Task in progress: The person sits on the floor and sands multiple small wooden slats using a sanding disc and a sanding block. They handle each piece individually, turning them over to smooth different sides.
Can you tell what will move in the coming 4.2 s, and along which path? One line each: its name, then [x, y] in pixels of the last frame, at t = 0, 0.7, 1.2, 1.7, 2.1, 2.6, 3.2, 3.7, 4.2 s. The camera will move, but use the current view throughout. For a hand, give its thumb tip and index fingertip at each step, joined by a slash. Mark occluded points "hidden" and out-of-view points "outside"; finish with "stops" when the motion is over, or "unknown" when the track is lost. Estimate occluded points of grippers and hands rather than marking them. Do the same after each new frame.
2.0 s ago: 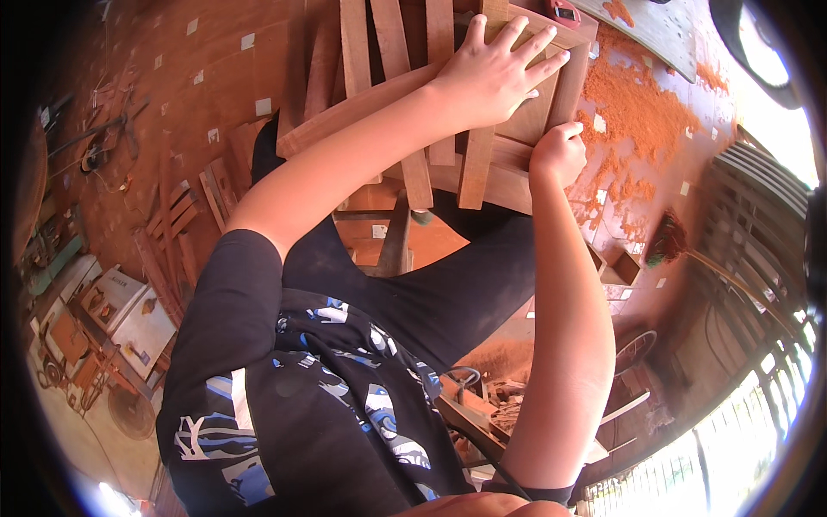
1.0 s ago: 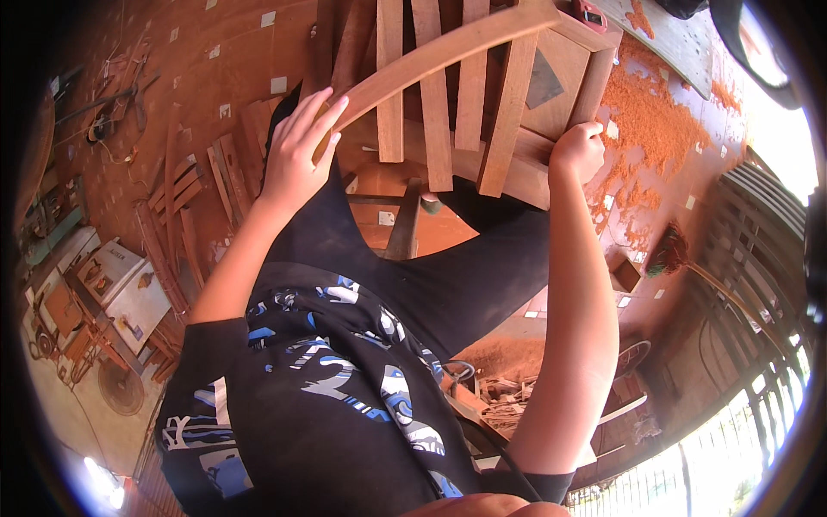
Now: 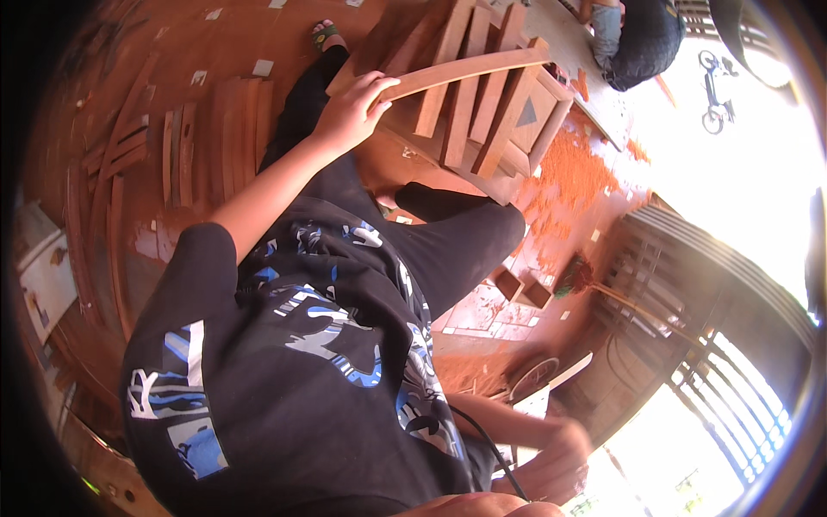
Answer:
curved wooden slat: [463, 69] [464, 67] [481, 79] [486, 67] [487, 45] [508, 63] [504, 58] [506, 60] [506, 66]
yellow sanding disc: hidden hidden [371, 100] [402, 48] [412, 65] hidden hidden hidden [446, 56]
left hand: [389, 102]/[396, 79] [388, 98]/[395, 76] [393, 112]/[396, 76] [436, 59]/[445, 26] [450, 76]/[461, 43] [450, 81]/[474, 54] [445, 72]/[472, 49] [464, 73]/[470, 48] [464, 79]/[470, 54]
right hand: [564, 472]/[558, 475] [598, 227]/[586, 206] [555, 165]/[544, 171] [539, 154]/[526, 157] [540, 158]/[527, 159] [548, 158]/[550, 163] [592, 230]/[599, 200] [555, 169]/[547, 166] [548, 142]/[535, 153]

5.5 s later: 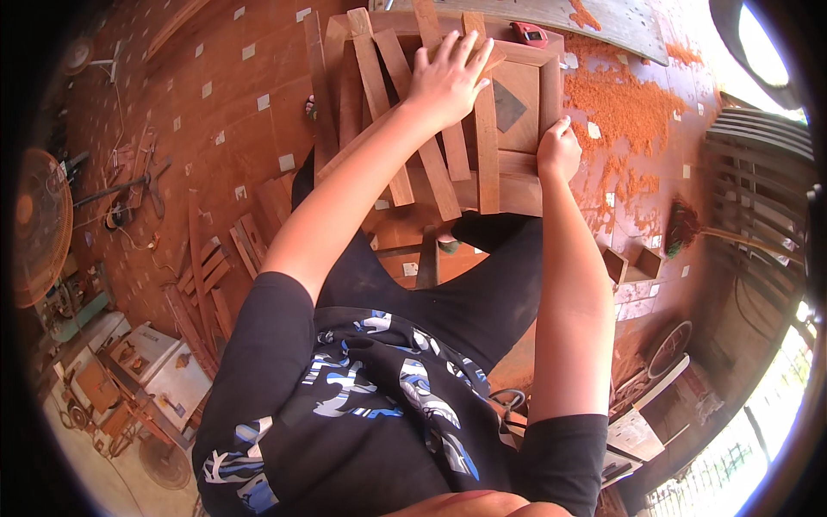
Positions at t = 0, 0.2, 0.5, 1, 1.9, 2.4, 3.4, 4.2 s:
flat grey sanding block: [508, 106] [508, 106] [508, 106] [508, 106] [508, 106] [513, 111] [522, 120] [528, 112]
left hand: [486, 79]/[487, 40] [418, 129]/[425, 88] [399, 137]/[405, 98] [490, 76]/[501, 42] [496, 178]/[488, 130] [505, 119]/[529, 107] [524, 125]/[534, 94] [550, 125]/[549, 96]

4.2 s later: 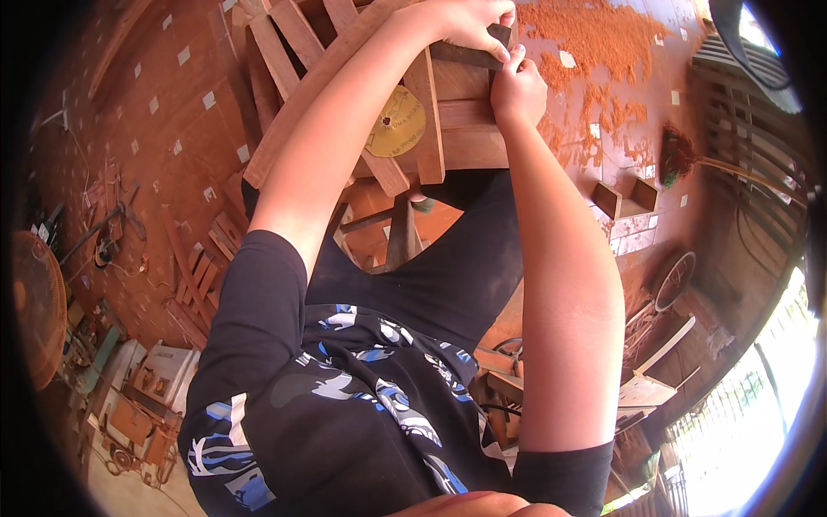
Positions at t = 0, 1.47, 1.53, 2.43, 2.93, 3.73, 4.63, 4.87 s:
flat grey sanding block: [470, 49] [284, 238] [295, 244] [344, 186] [332, 59] [310, 102] [379, 6] [302, 105]
left hand: [502, 59]/[496, 26] [243, 188]/[245, 190] [263, 191]/[269, 200] [278, 165]/[291, 154] [267, 139]/[290, 126] [272, 137]/[293, 127] [274, 149]/[295, 135] [269, 151]/[290, 135]
right hand: [517, 49]/[512, 71] [532, 44]/[525, 50] [542, 59]/[537, 56] [345, 207]/[344, 162] [365, 94]/[334, 59] [343, 127]/[343, 110] [386, 53]/[397, 34] [340, 124]/[339, 104]

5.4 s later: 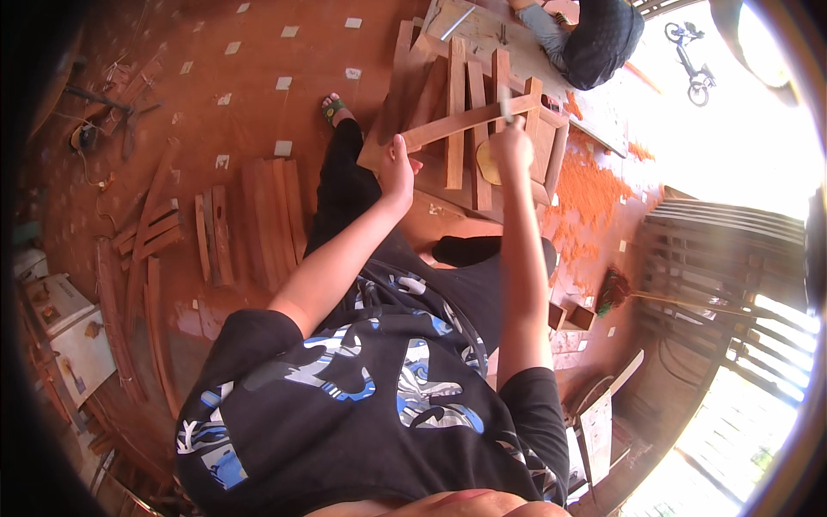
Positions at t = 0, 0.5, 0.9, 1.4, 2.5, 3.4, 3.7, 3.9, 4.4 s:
curved wooden slat: [465, 120] [459, 122] [461, 114] [459, 113] [461, 114] [471, 150] [467, 140] [456, 139] [460, 138]
flat grey sanding block: [505, 106] [500, 99] [409, 147] [483, 146] [521, 146] [514, 150] [434, 164] [423, 177] [444, 145]
left hand: [396, 132]/[405, 138] [393, 136]/[406, 143] [381, 136]/[396, 141] [380, 131]/[396, 134] [390, 127]/[396, 130] [432, 184]/[428, 198] [393, 152]/[416, 183] [389, 152]/[396, 173] [391, 153]/[398, 163]
right hand: [502, 134]/[515, 125] [502, 127]/[512, 118] [427, 176]/[429, 166] [475, 167]/[502, 157] [515, 169]/[524, 158] [507, 162]/[521, 148] [435, 182]/[442, 163] [415, 188]/[422, 178] [451, 176]/[467, 159]

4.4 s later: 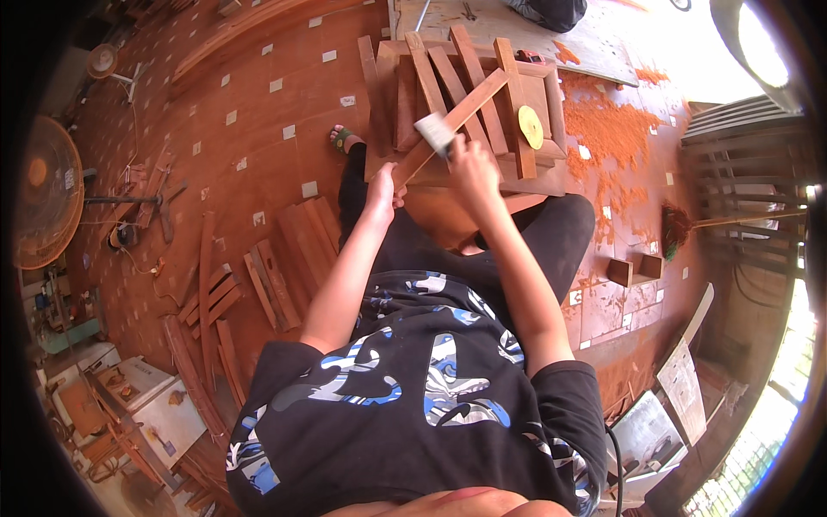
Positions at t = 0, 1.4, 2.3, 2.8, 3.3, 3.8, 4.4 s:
curved wooden slat: [452, 123] [448, 123] [447, 121] [449, 121] [443, 124] [443, 123] [432, 128]
flat grey sanding block: [435, 134] [486, 123] [395, 154] [444, 125] [460, 117] [367, 172] [392, 152]
left hand: [391, 161]/[402, 167] [382, 150]/[396, 161] [370, 148]/[389, 157] [371, 148]/[391, 156] [366, 148]/[388, 156] [364, 153]/[377, 157] [345, 146]/[365, 160]
right hand: [453, 161]/[463, 139] [490, 147]/[499, 143] [418, 180]/[425, 168] [459, 152]/[467, 143] [470, 146]/[478, 139] [391, 195]/[399, 184] [415, 185]/[420, 170]

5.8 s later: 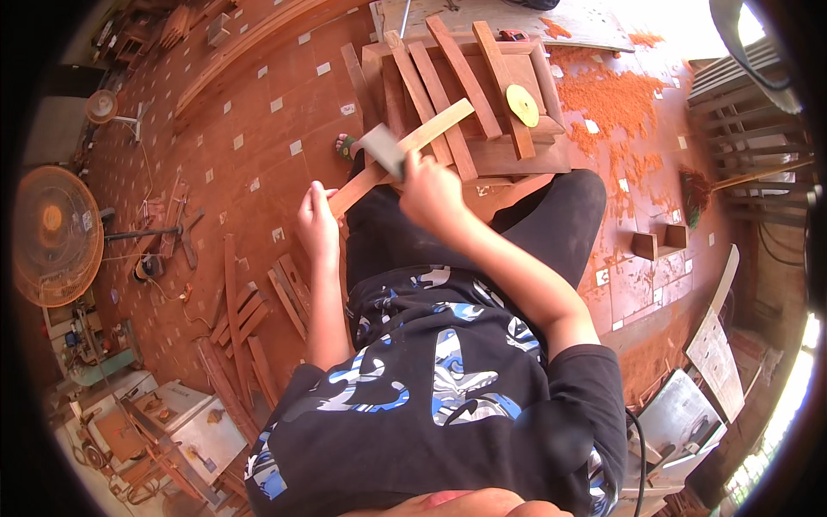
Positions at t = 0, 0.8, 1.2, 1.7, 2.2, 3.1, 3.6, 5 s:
curved wooden slat: [398, 153] [402, 154] [397, 159] [419, 144] [424, 140] [436, 126] stops
flat grey sanding block: [385, 151] [340, 201] [445, 124] [374, 198] [464, 114] [454, 123] [452, 124] [445, 124]
left hand: [312, 183]/[334, 191] [295, 194]/[332, 198] [307, 194]/[342, 203] [342, 177]/[361, 190] [341, 174]/[362, 185] [414, 299]/[450, 300] [432, 472]/[476, 435] [413, 164]/[405, 152]
right hand: [414, 182]/[419, 165] [380, 224]/[380, 206] [458, 151]/[468, 141] [407, 204]/[404, 194] [477, 145]/[482, 136] [464, 152]/[474, 138] [462, 153]/[472, 137] [464, 150]/[467, 142]

